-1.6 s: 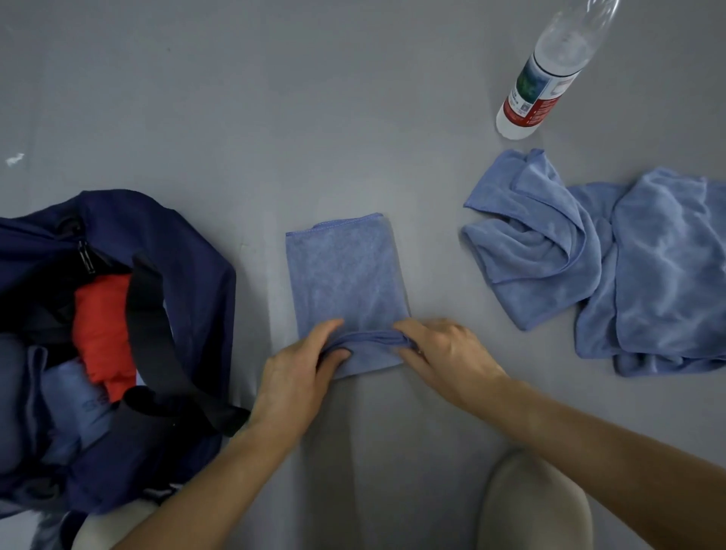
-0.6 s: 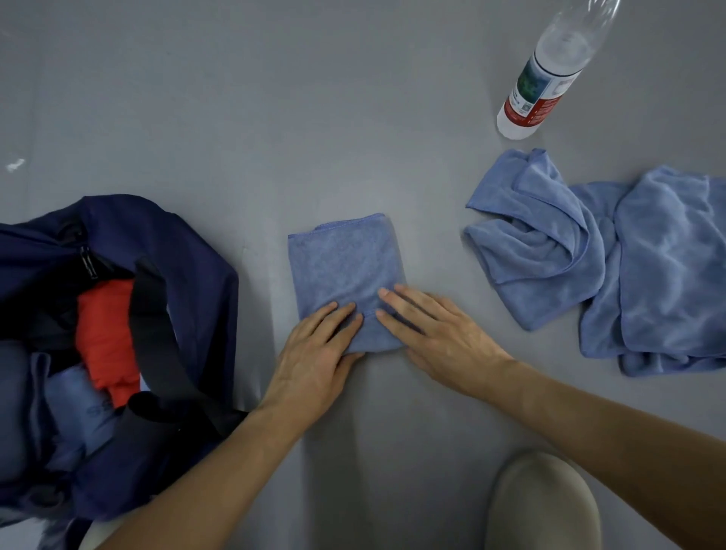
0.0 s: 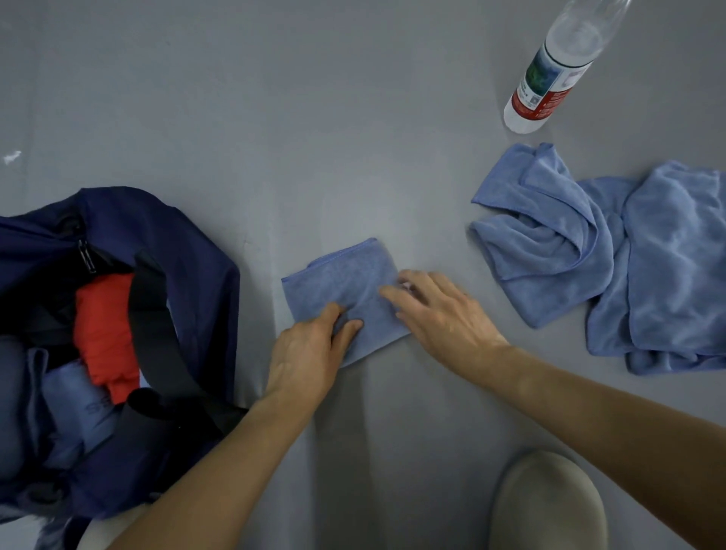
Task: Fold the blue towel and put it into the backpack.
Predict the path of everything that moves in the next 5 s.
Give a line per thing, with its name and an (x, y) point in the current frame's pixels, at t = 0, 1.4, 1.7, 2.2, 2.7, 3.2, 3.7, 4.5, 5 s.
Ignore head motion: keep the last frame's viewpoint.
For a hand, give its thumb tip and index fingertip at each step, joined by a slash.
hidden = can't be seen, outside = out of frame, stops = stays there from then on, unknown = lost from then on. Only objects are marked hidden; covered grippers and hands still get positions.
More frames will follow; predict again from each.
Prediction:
blue towel: (348, 299) (346, 296) (336, 304) (155, 209) (41, 357) (119, 344) (134, 342) (124, 363) (124, 363)
blue towel: (542, 234) (542, 234) (542, 234) (542, 234) (542, 234) (542, 234) (542, 234) (542, 234) (506, 235)
left hand: (355, 321)/(341, 317) (330, 282)/(290, 278) (297, 314)/(302, 342) (177, 227)/(164, 149) (71, 366)/(49, 323) (135, 361)/(121, 311) (152, 370)/(134, 317) (473, 304)/(455, 229) (546, 283)/(529, 216)
right hand: (412, 313)/(389, 289) (369, 278)/(374, 249) (367, 300)/(367, 276) (199, 270)/(181, 157) (104, 355)/(67, 288) (193, 362)/(145, 290) (191, 365)/(151, 284) (535, 277)/(556, 213) (589, 222)/(586, 209)

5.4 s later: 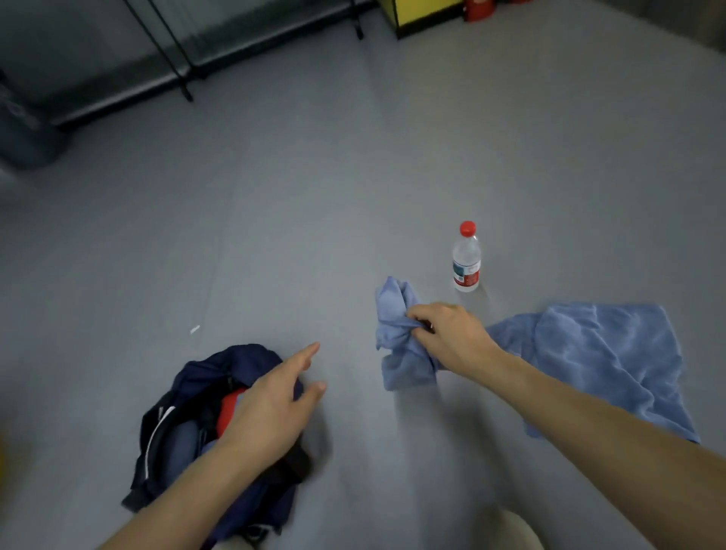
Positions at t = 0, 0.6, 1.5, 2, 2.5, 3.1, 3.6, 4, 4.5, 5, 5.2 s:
blue towel: (403, 336) (273, 397) (251, 424) (250, 440) (266, 420) (288, 410) (299, 351) (280, 222) (358, 336) (395, 402) (395, 414)
left hand: (322, 382)/(317, 338) (166, 342)/(188, 351) (173, 373)/(203, 353) (166, 379)/(166, 380) (140, 365)/(157, 361) (131, 379)/(155, 371) (147, 301)/(159, 295) (70, 183)/(87, 178) (264, 410)/(277, 401) outside/(333, 547) (357, 508)/(355, 516)
right hand: (419, 330)/(420, 335) (237, 393)/(231, 398) (219, 375)/(190, 343) (200, 408)/(240, 397) (296, 368)/(296, 374) (356, 318)/(347, 332) (357, 232)/(342, 235) (337, 56)/(323, 63) (448, 378)/(429, 374) (466, 509)/(463, 511) (441, 494)/(461, 507)

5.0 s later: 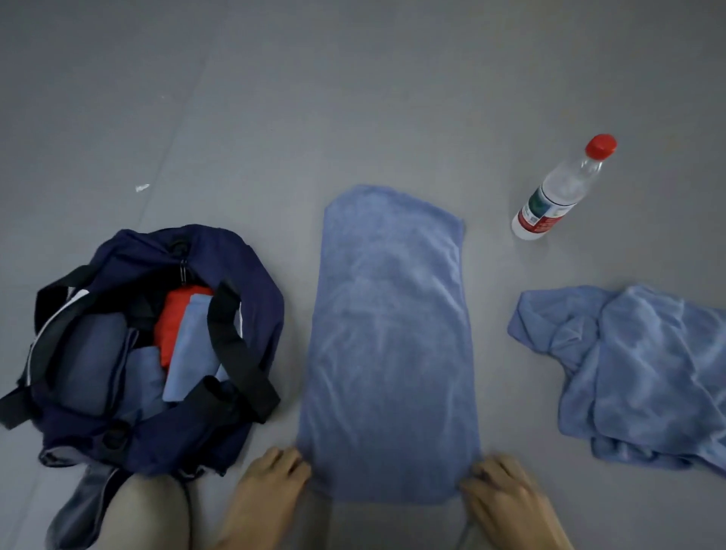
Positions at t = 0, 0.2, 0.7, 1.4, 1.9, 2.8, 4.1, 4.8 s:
blue towel: (391, 346) (390, 357) (392, 330) (391, 313) (392, 317) (387, 421) (391, 372) (393, 372)
left hand: (287, 511)/(291, 505) (334, 474)/(323, 473) (339, 222)/(343, 204) (336, 186)/(335, 175) (327, 187)/(332, 187) (289, 502)/(297, 494) (329, 287)/(335, 273) (302, 360)/(303, 361)
right hand: (471, 503)/(464, 502) (450, 486)/(467, 501) (459, 225)/(456, 216) (451, 186)/(447, 181) (460, 206)/(454, 204) (487, 519)/(479, 515) (462, 305)/(457, 288) (484, 393)/(478, 390)

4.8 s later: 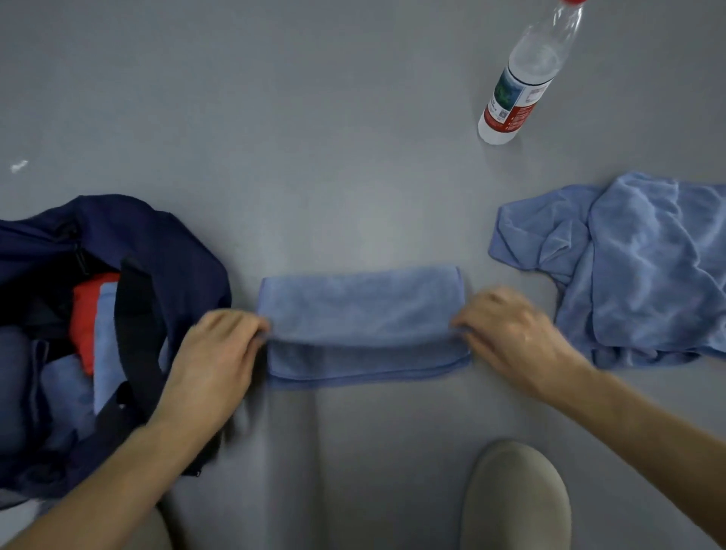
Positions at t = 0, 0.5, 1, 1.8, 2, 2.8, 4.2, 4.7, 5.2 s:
blue towel: (364, 325) (364, 337) (375, 329) (363, 342) (362, 341) (366, 315) (365, 305) (361, 296) (359, 290)
left hand: (253, 334)/(257, 334) (351, 337)/(341, 298) (297, 300)/(304, 275) (292, 364)/(290, 342) (345, 344)/(300, 320) (383, 310)/(373, 266) (366, 350)/(360, 320) (357, 314)/(358, 296) (366, 325)/(357, 289)
right hand: (471, 328)/(463, 326) (388, 351)/(386, 307) (443, 297)/(436, 272) (444, 371)/(445, 365) (434, 364)/(404, 342) (407, 387)/(397, 377) (386, 348)/(386, 312) (383, 349)/(376, 299) (378, 324)/(372, 291)

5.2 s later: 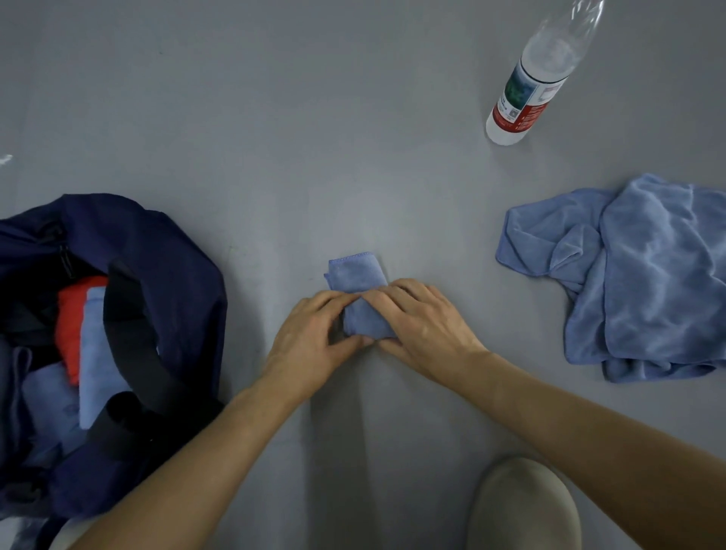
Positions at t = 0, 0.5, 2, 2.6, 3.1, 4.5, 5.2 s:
blue towel: (362, 297) (231, 333) (99, 361) (140, 417) (138, 422) (115, 423) (115, 423)
blue towel: (564, 247) (564, 247) (564, 247) (564, 247) (564, 247) (564, 247) (696, 240)
left hand: (370, 334)/(360, 296) (250, 338)/(231, 310) (92, 351)/(104, 338) (137, 413)/(128, 392) (146, 432)/(123, 372) (545, 295)/(530, 242) (484, 277)/(500, 214)
right hand: (382, 332)/(375, 298) (240, 330)/(251, 323) (158, 396)/(148, 321) (182, 402)/(160, 341) (170, 416)/(162, 338) (571, 294)/(583, 252) outside

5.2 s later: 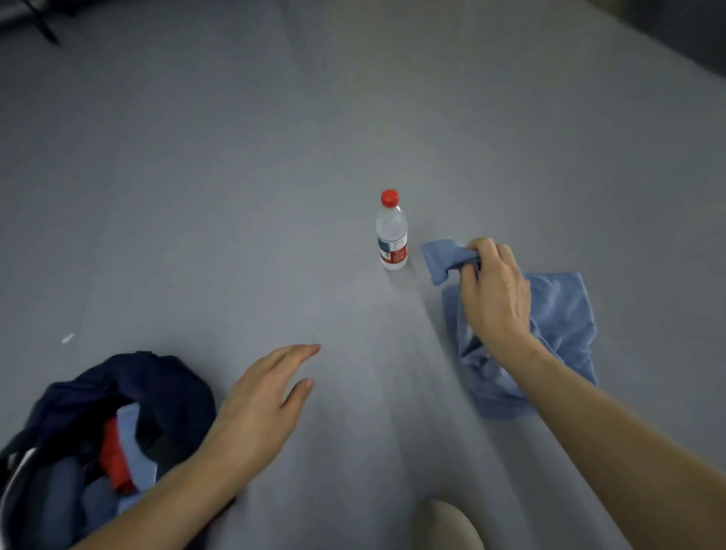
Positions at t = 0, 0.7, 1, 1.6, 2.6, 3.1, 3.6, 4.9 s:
blue towel: (474, 323) (238, 360) (189, 451) (255, 434) (226, 446) (225, 422) (190, 248) (329, 415)
left hand: (309, 374)/(317, 342) outside outside outside outside outside outside outside
right hand: (475, 261)/(471, 262) (46, 361)/(19, 354) outside (15, 500)/(38, 498) outside (246, 383)/(287, 391) outside (366, 493)/(383, 488)

